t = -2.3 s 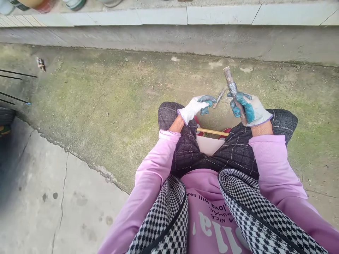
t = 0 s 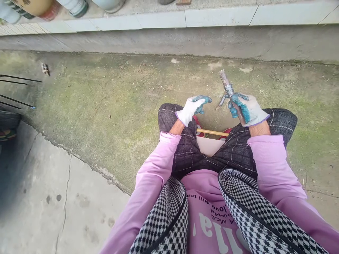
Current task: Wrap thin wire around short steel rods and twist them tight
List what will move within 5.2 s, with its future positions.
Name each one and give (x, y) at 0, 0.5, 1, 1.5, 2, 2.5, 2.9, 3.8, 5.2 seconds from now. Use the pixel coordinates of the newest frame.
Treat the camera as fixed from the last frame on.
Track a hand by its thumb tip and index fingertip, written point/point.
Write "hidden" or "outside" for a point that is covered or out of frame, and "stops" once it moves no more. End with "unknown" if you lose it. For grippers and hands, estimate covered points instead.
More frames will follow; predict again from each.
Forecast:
thick rod wrapped with wire: (231, 95) (231, 95) (230, 96) (229, 97) (229, 96) (229, 97) (230, 95) (228, 96) (224, 106)
left hand: (208, 98)/(210, 101) (208, 101)/(209, 101) (209, 101)/(209, 103) (209, 105)/(209, 106) (210, 106)/(211, 110) (208, 105)/(208, 108) (210, 105)/(209, 107) (210, 102)/(206, 106) (212, 114)/(213, 115)
right hand: (224, 95)/(227, 98) (223, 94)/(230, 100) (223, 95)/(229, 101) (222, 99)/(229, 102) (223, 98)/(229, 101) (222, 100)/(227, 102) (223, 97)/(228, 101) (222, 97)/(227, 101) (218, 111)/(226, 111)

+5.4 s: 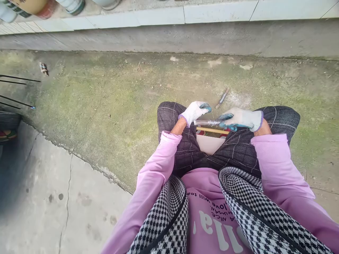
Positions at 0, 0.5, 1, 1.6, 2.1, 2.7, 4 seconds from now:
thick rod wrapped with wire: (215, 123) (219, 106) (231, 92) (267, 73) (328, 51) (323, 51) (259, 83)
left hand: (209, 111)/(208, 113) (208, 111)/(212, 112) (214, 113)/(219, 114) (214, 92)/(220, 93) (230, 61)/(233, 60) (217, 67)/(222, 66) (201, 115)/(201, 115)
right hand: (216, 126)/(221, 121) (222, 112)/(226, 112) (225, 94)/(230, 97) (255, 79)/(259, 78) (301, 67)/(298, 64) (300, 64)/(297, 64) (249, 83)/(248, 87)

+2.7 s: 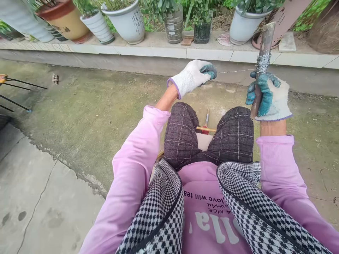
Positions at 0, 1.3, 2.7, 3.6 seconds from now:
thick rod wrapped with wire: (262, 69) (237, 93) (221, 97) (220, 118)
left hand: (209, 79)/(212, 79) (197, 118)/(198, 118) (222, 93)/(219, 94) (217, 101)/(215, 102)
right hand: (253, 75)/(252, 76) (231, 92)/(231, 96) (214, 99)/(223, 110) (222, 112)/(223, 108)

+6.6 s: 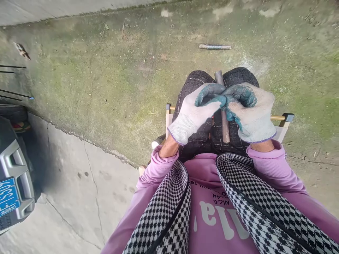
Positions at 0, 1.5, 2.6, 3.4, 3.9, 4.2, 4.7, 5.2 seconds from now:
thick rod wrapped with wire: (223, 107) (222, 106) (221, 107) (217, 102) stops
left hand: (228, 98)/(223, 91) (215, 101)/(215, 99) (214, 85)/(212, 98) (217, 84)/(209, 99) (219, 87)/(215, 99) (225, 87)/(216, 103) (226, 99)/(212, 107) (221, 99)/(214, 104)
right hand: (222, 99)/(224, 98) (212, 98)/(219, 98) (214, 98)/(214, 92) (219, 99)/(214, 103) (211, 100)/(222, 96) (209, 104)/(219, 98) (215, 100)/(210, 101) (215, 104)/(213, 98)

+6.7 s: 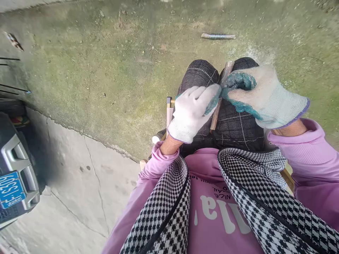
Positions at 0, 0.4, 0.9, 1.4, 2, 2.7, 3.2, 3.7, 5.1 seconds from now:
left hand: (218, 99)/(215, 93) (220, 93)/(210, 96) (220, 105)/(215, 102) (215, 96)/(204, 97) (218, 98)/(206, 99) (219, 94)/(209, 102) (215, 102)/(212, 105) (215, 104)/(212, 99) (214, 99)/(207, 101)
right hand: (210, 97)/(230, 100) (216, 100)/(219, 98) (226, 93)/(222, 94) (214, 108)/(209, 107) (211, 99)/(204, 93) (215, 102)/(209, 95) (215, 100)/(214, 102) (214, 97)/(217, 106) (222, 105)/(216, 106)

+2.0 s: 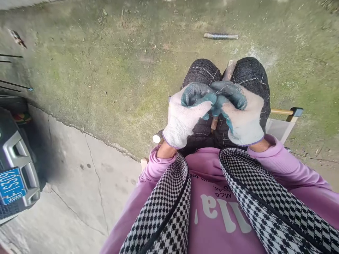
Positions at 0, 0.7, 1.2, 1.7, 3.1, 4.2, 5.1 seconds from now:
left hand: (220, 97)/(208, 99) (222, 94)/(211, 102) (217, 102)/(214, 104) (217, 104)/(214, 98) (216, 99)/(209, 100) (220, 106)/(218, 101) (216, 98)/(205, 103)
right hand: (213, 98)/(206, 92) (217, 102)/(212, 94) (217, 99)/(216, 102) (216, 96)/(219, 105) (224, 105)/(218, 105) (216, 98)/(229, 102) (214, 108)/(214, 100)

